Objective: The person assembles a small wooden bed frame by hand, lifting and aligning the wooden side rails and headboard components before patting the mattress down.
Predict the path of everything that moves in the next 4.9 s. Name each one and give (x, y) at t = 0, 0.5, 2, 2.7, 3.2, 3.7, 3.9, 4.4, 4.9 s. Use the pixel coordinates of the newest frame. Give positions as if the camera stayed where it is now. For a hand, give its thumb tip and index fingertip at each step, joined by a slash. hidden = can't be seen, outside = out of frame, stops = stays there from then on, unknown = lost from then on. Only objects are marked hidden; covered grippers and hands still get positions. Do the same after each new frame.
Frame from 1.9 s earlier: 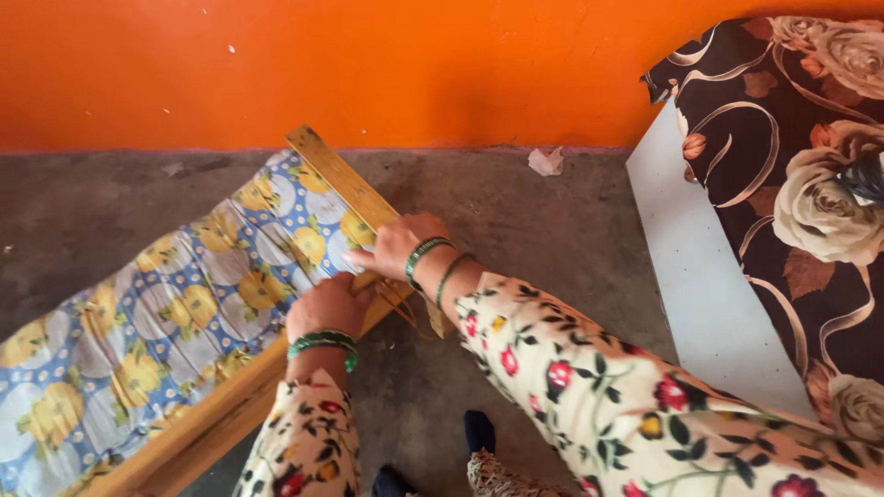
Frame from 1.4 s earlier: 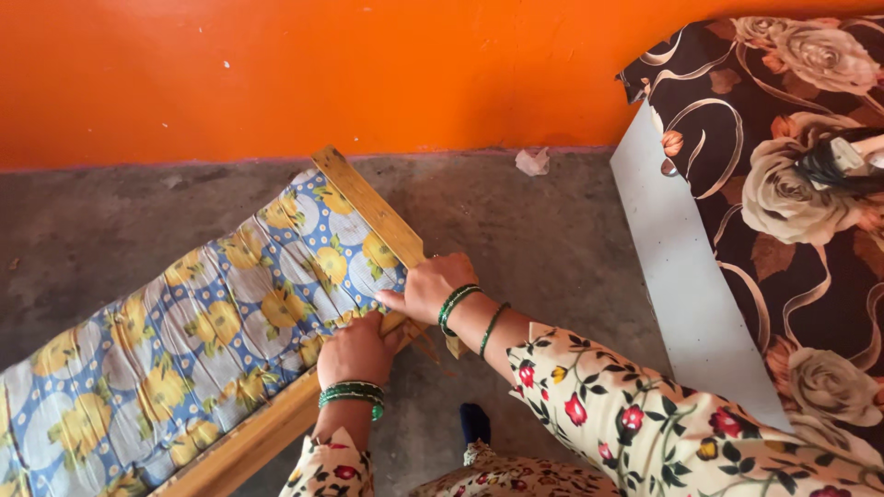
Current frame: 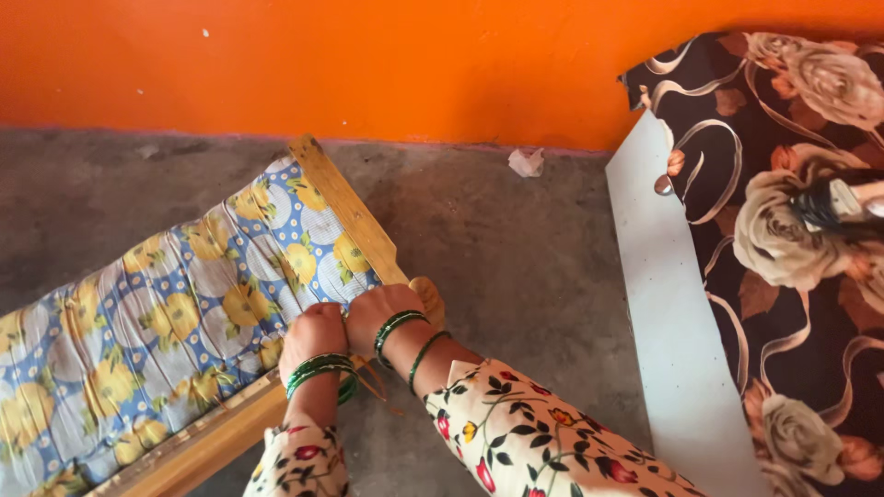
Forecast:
wooden bench frame with blue and yellow floral cushion: (131, 352) (127, 378) (80, 410) (8, 447) outside outside outside outside outside
left hand: (315, 307)/(318, 319) (315, 306)/(314, 305) (313, 340)/(327, 328) (309, 372)/(318, 365) (291, 435)/(303, 419) outside outside outside (365, 456)/(362, 444)
right hand: (349, 324)/(365, 324) (355, 328)/(365, 325) (360, 308)/(359, 309) (358, 343)/(360, 342) (351, 414)/(353, 408) outside/(382, 494) outside outside/(412, 478) (394, 464)/(408, 444)

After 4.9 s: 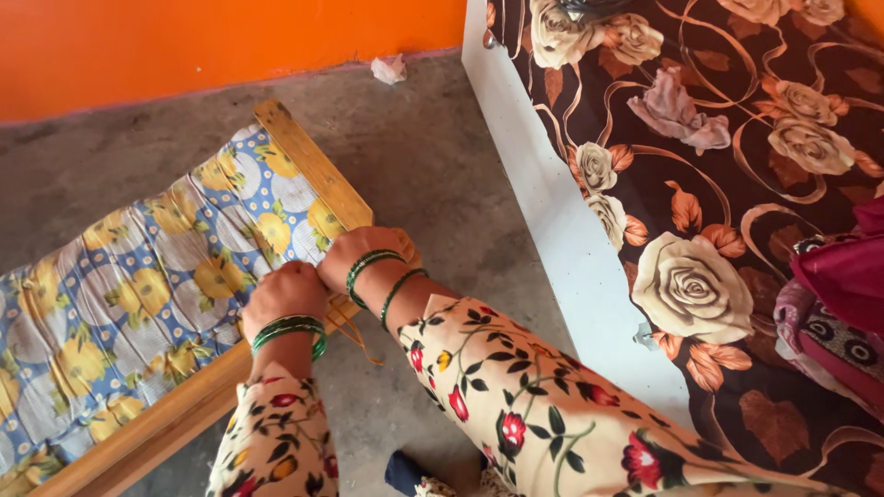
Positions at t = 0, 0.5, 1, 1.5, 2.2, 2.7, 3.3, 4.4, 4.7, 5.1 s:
wooden bench frame with blue and yellow floral cushion: (97, 338) (105, 330) (29, 364) (42, 353) (14, 398) outside outside outside stops
left hand: (307, 261)/(307, 268) (311, 263)/(315, 269) (306, 256)/(305, 277) (295, 292)/(297, 318) (285, 395)/(289, 412) (283, 429)/(280, 441) outside outside outside outside
right hand: (331, 263)/(343, 260) (336, 260)/(347, 255) (319, 243)/(346, 250) (313, 275)/(344, 282) (313, 375)/(351, 383) (316, 400)/(360, 412) outside outside outside/(8, 490) outside/(15, 495)

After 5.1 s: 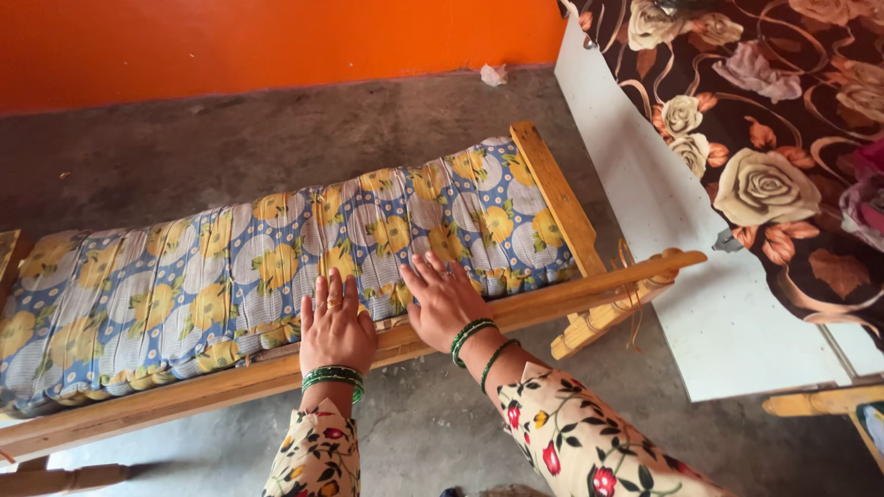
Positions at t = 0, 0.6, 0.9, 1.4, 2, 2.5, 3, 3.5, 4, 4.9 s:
wooden bench frame with blue and yellow floral cushion: (276, 276) (276, 276) (276, 276) (276, 276) (276, 276) (265, 273) (274, 286) (275, 285) (253, 282) (229, 299)
left hand: (362, 312)/(347, 277) (363, 309)/(352, 276) (371, 314)/(359, 279) (252, 311)/(239, 281) (260, 311)/(257, 290) (263, 314)/(268, 294) (164, 337)/(158, 322) (168, 333)/(171, 333) (178, 337)/(180, 345) (38, 385)/(42, 393)
right hand: (412, 302)/(408, 264) (414, 303)/(414, 257) (414, 303)/(418, 259) (435, 286)/(447, 248) (314, 321)/(342, 285) (278, 330)/(282, 310) (280, 338)/(294, 325) (282, 335)/(297, 334) (278, 331)/(305, 329) (44, 398)/(100, 381)

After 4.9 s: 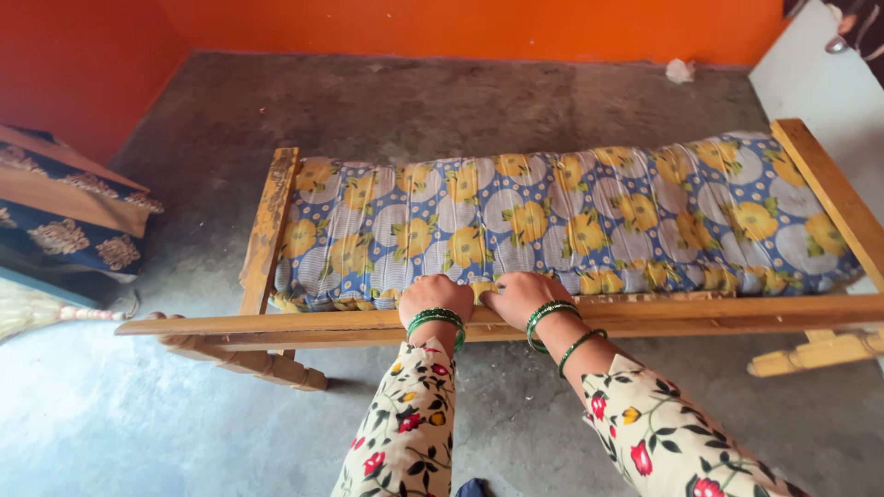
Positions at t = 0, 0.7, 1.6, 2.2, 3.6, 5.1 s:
wooden bench frame with blue and yellow floral cushion: (539, 242) (548, 231) (535, 235) (517, 233) (497, 224) (460, 241)
left hand: (461, 284)/(444, 293) (464, 286)/(452, 294) (298, 275)/(297, 282) (310, 281)/(312, 290) (293, 281)/(294, 290) (218, 291)/(226, 300)
right hand: (481, 295)/(501, 290) (496, 295)/(510, 300) (520, 290)/(531, 288) (314, 297)/(330, 313) (317, 289)/(335, 301) (231, 291)/(253, 290)

